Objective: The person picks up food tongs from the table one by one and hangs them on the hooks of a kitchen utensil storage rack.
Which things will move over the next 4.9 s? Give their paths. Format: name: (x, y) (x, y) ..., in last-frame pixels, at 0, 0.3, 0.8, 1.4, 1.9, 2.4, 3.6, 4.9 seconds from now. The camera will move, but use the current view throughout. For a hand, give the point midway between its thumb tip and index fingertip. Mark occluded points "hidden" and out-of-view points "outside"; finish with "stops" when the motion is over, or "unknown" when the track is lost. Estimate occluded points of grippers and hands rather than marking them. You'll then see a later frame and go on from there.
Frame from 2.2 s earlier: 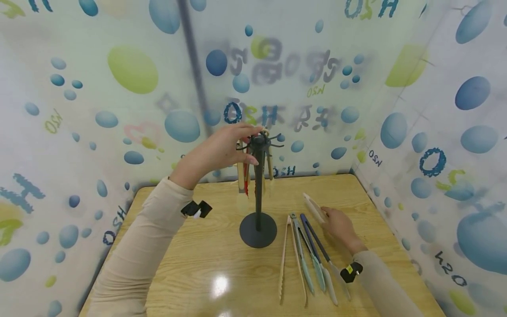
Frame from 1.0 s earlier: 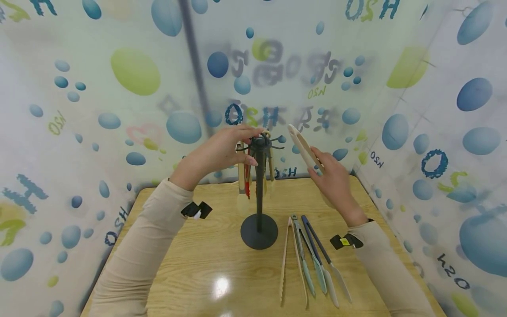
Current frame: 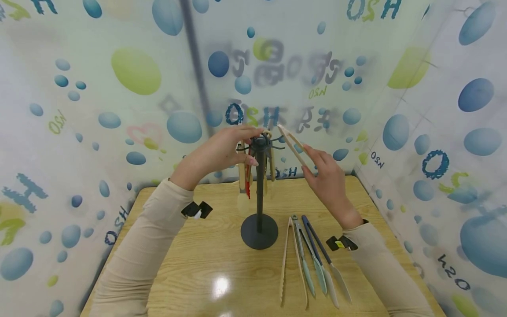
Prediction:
short white tongs: (300, 155) (300, 156) (297, 158) (289, 161) (288, 160) (284, 162) (276, 165) (272, 164)
right hand: (299, 156) (299, 157) (296, 161) (285, 165) (284, 165) (279, 164) (271, 165) (302, 213)

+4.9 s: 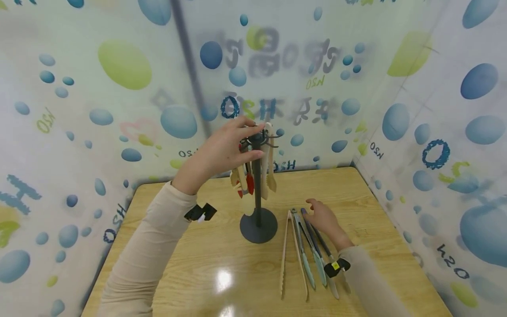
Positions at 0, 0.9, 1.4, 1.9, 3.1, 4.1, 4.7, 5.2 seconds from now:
dark blue tongs with gray tips: (321, 251) (321, 249) (322, 245) (327, 242) (315, 191) (293, 161) (288, 159) (283, 161)
right hand: (301, 207) (303, 219) (306, 216) (314, 208) (307, 165) (287, 136) (280, 134) (273, 137)

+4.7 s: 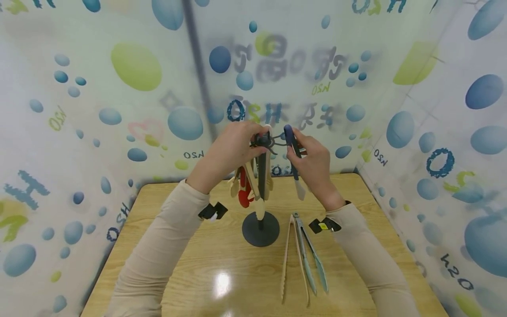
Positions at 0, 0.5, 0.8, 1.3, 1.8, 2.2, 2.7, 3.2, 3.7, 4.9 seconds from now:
dark blue tongs with gray tips: (295, 162) (290, 165) (284, 167) (279, 168) (279, 167) (278, 167) stops
right hand: (286, 138) (280, 141) (277, 143) (274, 144) (275, 144) (274, 144) (272, 144) (286, 157) (297, 197) (296, 226)

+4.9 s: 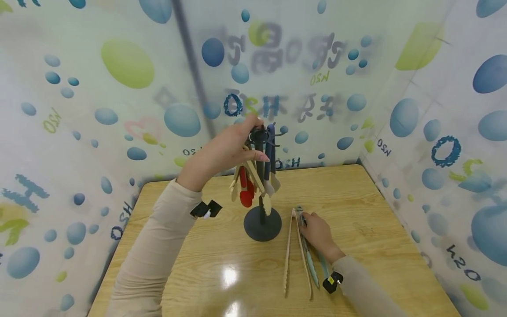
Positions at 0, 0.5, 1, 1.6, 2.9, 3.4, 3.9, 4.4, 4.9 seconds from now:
metal tongs with light blue tips: (311, 247) (315, 245) (318, 224) (316, 183) (300, 179) (292, 178) (287, 178) stops
right hand: (297, 221) (299, 221) (305, 196) (304, 160) (285, 154) (282, 156) stops

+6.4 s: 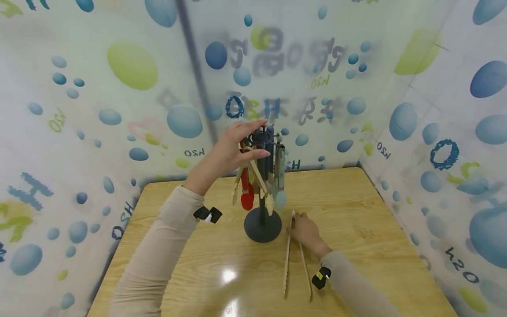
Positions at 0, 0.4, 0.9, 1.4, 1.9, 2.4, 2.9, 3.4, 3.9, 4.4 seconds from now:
long beige serrated tongs: (297, 253) (300, 251) (315, 224) (317, 194) (308, 175) (301, 174) (294, 173) (290, 171) (285, 170) (283, 170)
right hand: (287, 223) (290, 220) (305, 190) (305, 162) (293, 148) (285, 147) (281, 146) (280, 146) stops

